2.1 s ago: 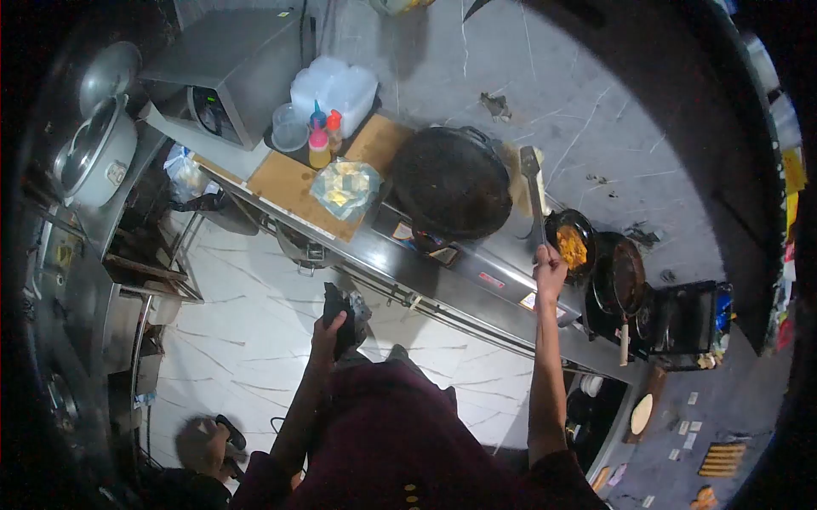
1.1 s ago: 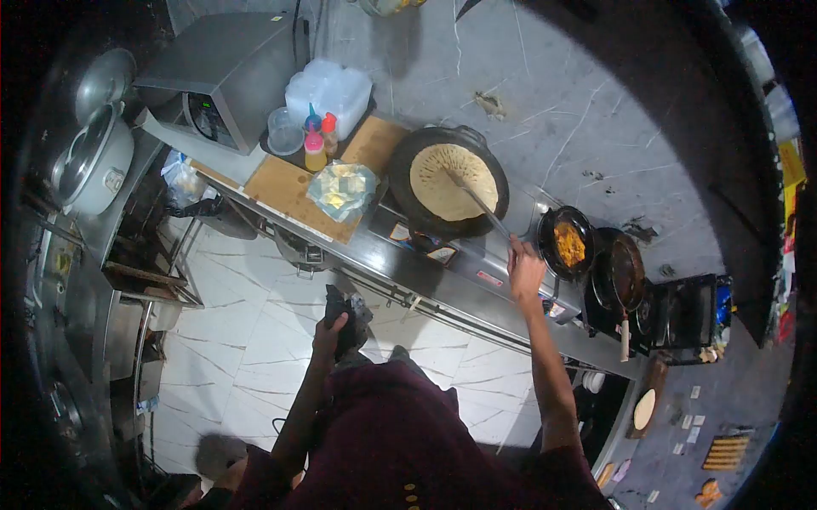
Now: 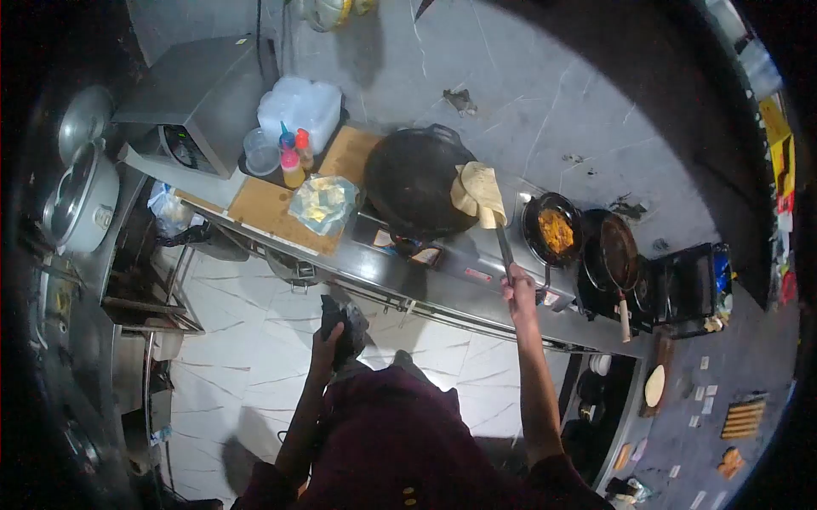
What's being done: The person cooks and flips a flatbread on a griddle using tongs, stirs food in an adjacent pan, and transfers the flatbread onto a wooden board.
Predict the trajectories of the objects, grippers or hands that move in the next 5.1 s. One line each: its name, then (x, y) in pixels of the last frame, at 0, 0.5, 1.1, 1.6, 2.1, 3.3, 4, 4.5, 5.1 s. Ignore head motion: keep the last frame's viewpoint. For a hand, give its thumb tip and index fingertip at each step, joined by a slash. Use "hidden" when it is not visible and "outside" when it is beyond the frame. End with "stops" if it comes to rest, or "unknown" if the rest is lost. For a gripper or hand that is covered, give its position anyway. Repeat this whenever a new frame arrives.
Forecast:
metal tongs: (502, 238) (524, 233) (495, 188) (472, 205) (496, 216) (519, 233) (470, 229) (472, 217) (476, 209)
round flatbread: (479, 194) (482, 193) (464, 146) (431, 174) (472, 170) (410, 175) (409, 175) (412, 177) (424, 179)
dark rag: (342, 326) (342, 327) (336, 328) (336, 327) (337, 325) (328, 328) stops
left hand: (342, 325)/(344, 325) (341, 325)/(344, 324) (333, 327)/(338, 326) (332, 324)/(333, 323) (334, 322)/(338, 322) (326, 325)/(326, 322) (324, 326)/(324, 325) (320, 328)/(322, 326) (329, 327)/(334, 327)
right hand: (514, 264)/(507, 263) (534, 249)/(529, 256) (517, 225)/(523, 216) (508, 247)/(512, 232) (515, 245)/(515, 250) (551, 261)/(551, 272) (494, 263)/(487, 274) (500, 248)/(497, 258) (499, 237)/(495, 248)

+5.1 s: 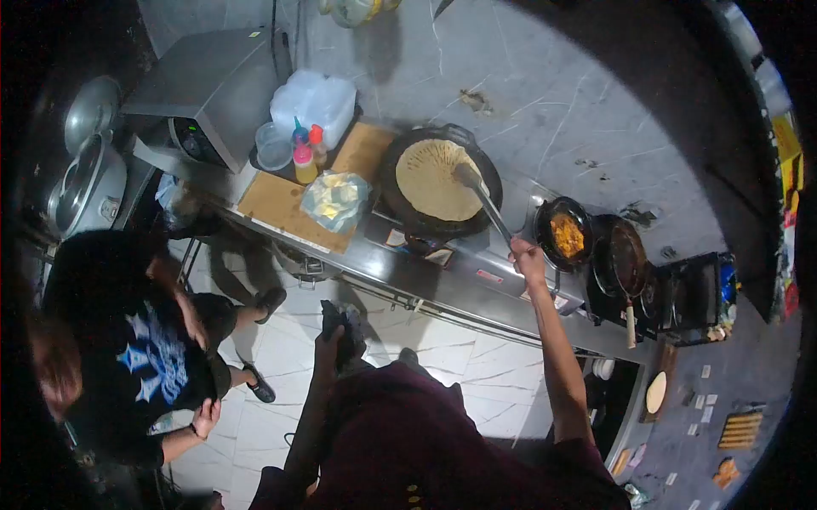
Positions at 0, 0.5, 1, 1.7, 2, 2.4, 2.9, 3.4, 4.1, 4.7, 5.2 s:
metal tongs: (492, 212) (509, 222) (511, 214) (493, 192) (488, 194) (456, 228) (459, 239) (502, 232) (496, 238) (504, 304) (515, 341)
dark rag: (341, 331) (336, 330) (340, 327) (349, 324) (339, 329) (323, 326) (327, 319) (387, 338) (426, 331) (416, 324) (408, 344)
left hand: (340, 326)/(345, 326) (336, 325)/(340, 324) (341, 323)/(342, 322) (347, 320)/(350, 319) (336, 324)/(339, 322) (324, 322)/(328, 320) (326, 310)/(333, 314) (392, 334)/(391, 331) (423, 325)/(422, 327) (418, 325)/(397, 313) (417, 335)/(410, 333)
right hand: (514, 241)/(509, 251) (525, 243)/(519, 253) (528, 247)/(521, 260) (512, 220)/(505, 224) (503, 226)/(497, 229) (476, 267)/(470, 281) (476, 284)/(469, 296) (518, 267)/(505, 275) (502, 273)/(494, 273) (494, 340)/(483, 332) (486, 369)/(477, 359)

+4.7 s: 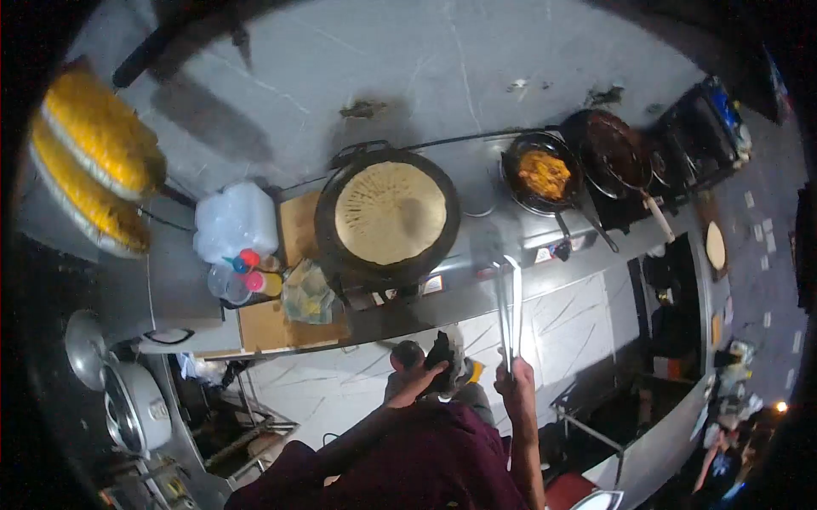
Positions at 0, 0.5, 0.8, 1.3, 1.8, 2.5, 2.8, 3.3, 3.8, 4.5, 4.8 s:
metal tongs: (509, 316) (542, 337) (594, 358) (654, 407) (619, 393) (478, 297) (484, 299) (508, 307) (605, 213) (594, 206) (596, 211)
dark rag: (446, 360) (448, 384) (511, 403) (502, 419) (440, 403) (370, 373) (374, 370) (446, 363) (510, 345) (451, 354) (447, 359)
left hand: (446, 365)/(425, 356) (450, 375)/(445, 372) (521, 397)/(517, 390) (505, 417)/(499, 413) (439, 400)/(437, 395) (369, 369)/(375, 363) (369, 365)/(376, 364) (441, 365)/(446, 361) (518, 346)/(504, 346) (452, 361)/(449, 355) (449, 364)/(445, 358)
right hand: (516, 360)/(502, 355) (526, 380)/(514, 373) (578, 403)/(574, 395) (634, 430)/(631, 425) (596, 420)/(591, 420) (508, 347)/(500, 360) (504, 351)/(491, 353) (509, 363)/(498, 360) (633, 241)/(640, 234) (625, 225)/(621, 229) (629, 235)/(618, 241)

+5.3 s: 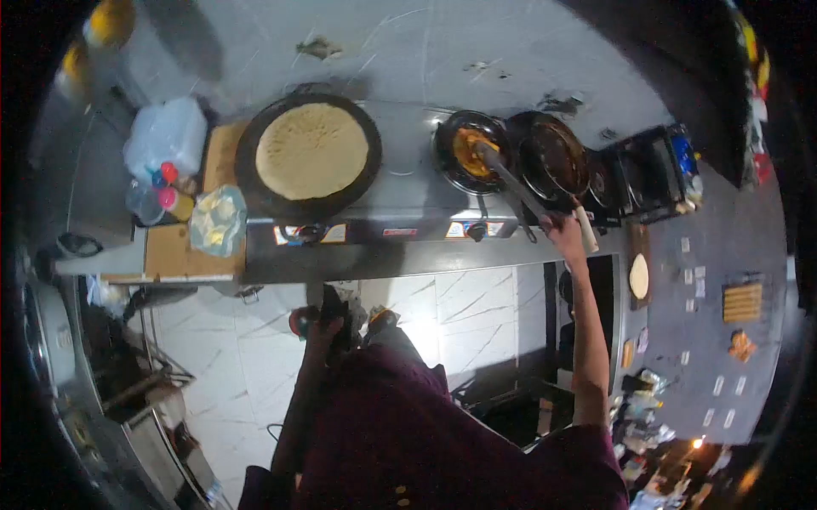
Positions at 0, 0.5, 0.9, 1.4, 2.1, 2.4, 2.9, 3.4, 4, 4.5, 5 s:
metal tongs: (516, 186) (520, 199) (532, 204) (535, 214) (524, 212) (523, 204) (525, 190) (525, 184) (538, 208) (542, 213) (523, 219)
dark rag: (337, 316) (336, 314) (349, 314) (386, 321) (373, 319) (371, 317) (372, 314) (363, 315) (365, 318) (369, 318) (381, 311)
left hand: (339, 320)/(339, 311) (336, 316)/(338, 318) (346, 310)/(346, 320) (396, 320)/(369, 306) (369, 325)/(353, 314) (371, 322)/(361, 312) (372, 319)/(363, 304) (364, 317)/(362, 313) (370, 315)/(340, 297) (377, 313)/(349, 292) (379, 313)/(374, 303)
right hand: (545, 219)/(544, 217) (538, 231)/(546, 234) (541, 236)/(548, 239) (535, 242)/(537, 245) (527, 245)/(530, 250) (532, 243)/(538, 247) (536, 228)/(543, 229) (540, 216)/(552, 217) (536, 251)/(540, 249) stops

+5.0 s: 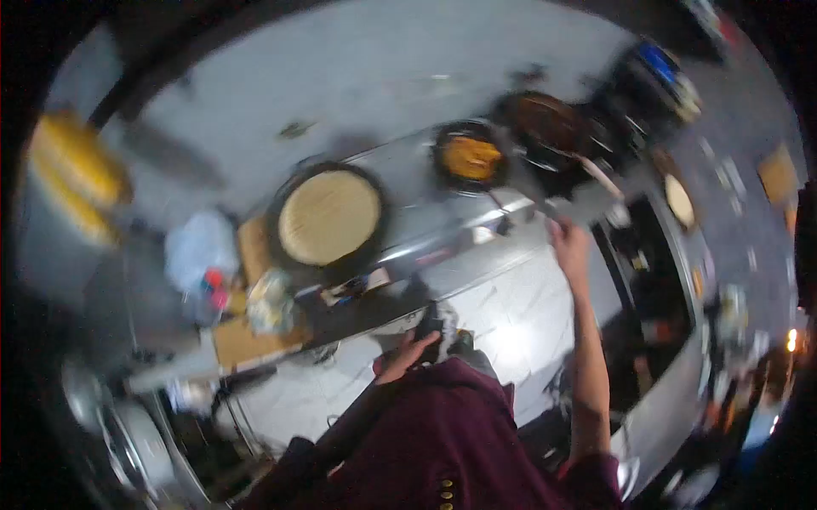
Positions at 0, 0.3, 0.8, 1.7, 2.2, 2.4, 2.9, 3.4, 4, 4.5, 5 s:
metal tongs: (526, 199) (494, 195) (594, 187) (538, 194) (409, 273) (400, 265) (372, 246) (360, 231) (362, 234) (405, 241) (418, 256)
dark rag: (437, 330) (412, 338) (395, 344) (400, 343) (392, 348) (390, 349) (393, 348) (393, 344) (385, 353) (379, 358) (377, 352)
left hand: (435, 333)/(429, 326) (420, 337)/(417, 333) (404, 344)/(400, 343) (405, 341)/(403, 339) (395, 350)/(396, 347) (392, 352)/(395, 348) (397, 353)/(399, 345) (397, 347)/(399, 340) (388, 355)/(393, 355) (382, 359)/(385, 357) (382, 350)/(386, 352)
right hand: (551, 224)/(553, 220) (527, 237)/(523, 244) (576, 219)/(579, 218) (542, 257)/(547, 245) (440, 273)/(439, 296) (433, 267)/(434, 286) (395, 255)/(390, 268) (385, 242)/(382, 250) (414, 248)/(402, 228) (465, 264)/(457, 240) (459, 283)/(455, 297)

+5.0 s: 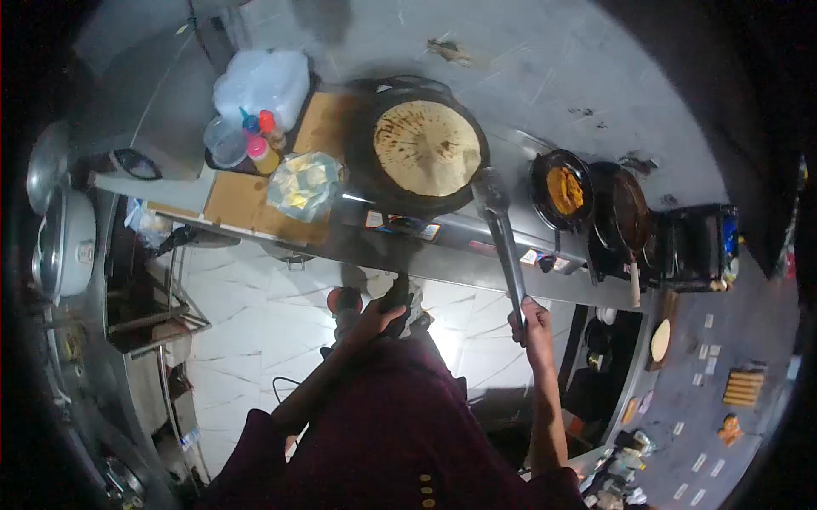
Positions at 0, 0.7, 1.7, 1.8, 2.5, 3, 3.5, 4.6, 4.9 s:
metal tongs: (506, 250) (512, 270) (484, 286) (482, 280) (469, 277) (499, 310) (523, 392) (629, 292) (610, 257)
dark rag: (397, 305) (403, 304) (393, 298) (384, 295) (356, 287) (378, 302) (414, 313) (514, 358) (502, 352)
left hand: (409, 308)/(402, 309) (409, 301)/(408, 294) (391, 301)/(387, 297) (383, 301)/(383, 295) (360, 288)/(361, 287) (386, 301)/(388, 296) (420, 313)/(404, 290) (522, 362)/(505, 353) (503, 356)/(498, 346)
right hand: (528, 298)/(509, 304) (504, 321)/(487, 330) (481, 341)/(462, 335) (478, 335)/(459, 341) (464, 329)/(443, 329) (479, 368)/(458, 371) (485, 426)/(474, 417) (628, 331)/(630, 326) (614, 284)/(619, 280)

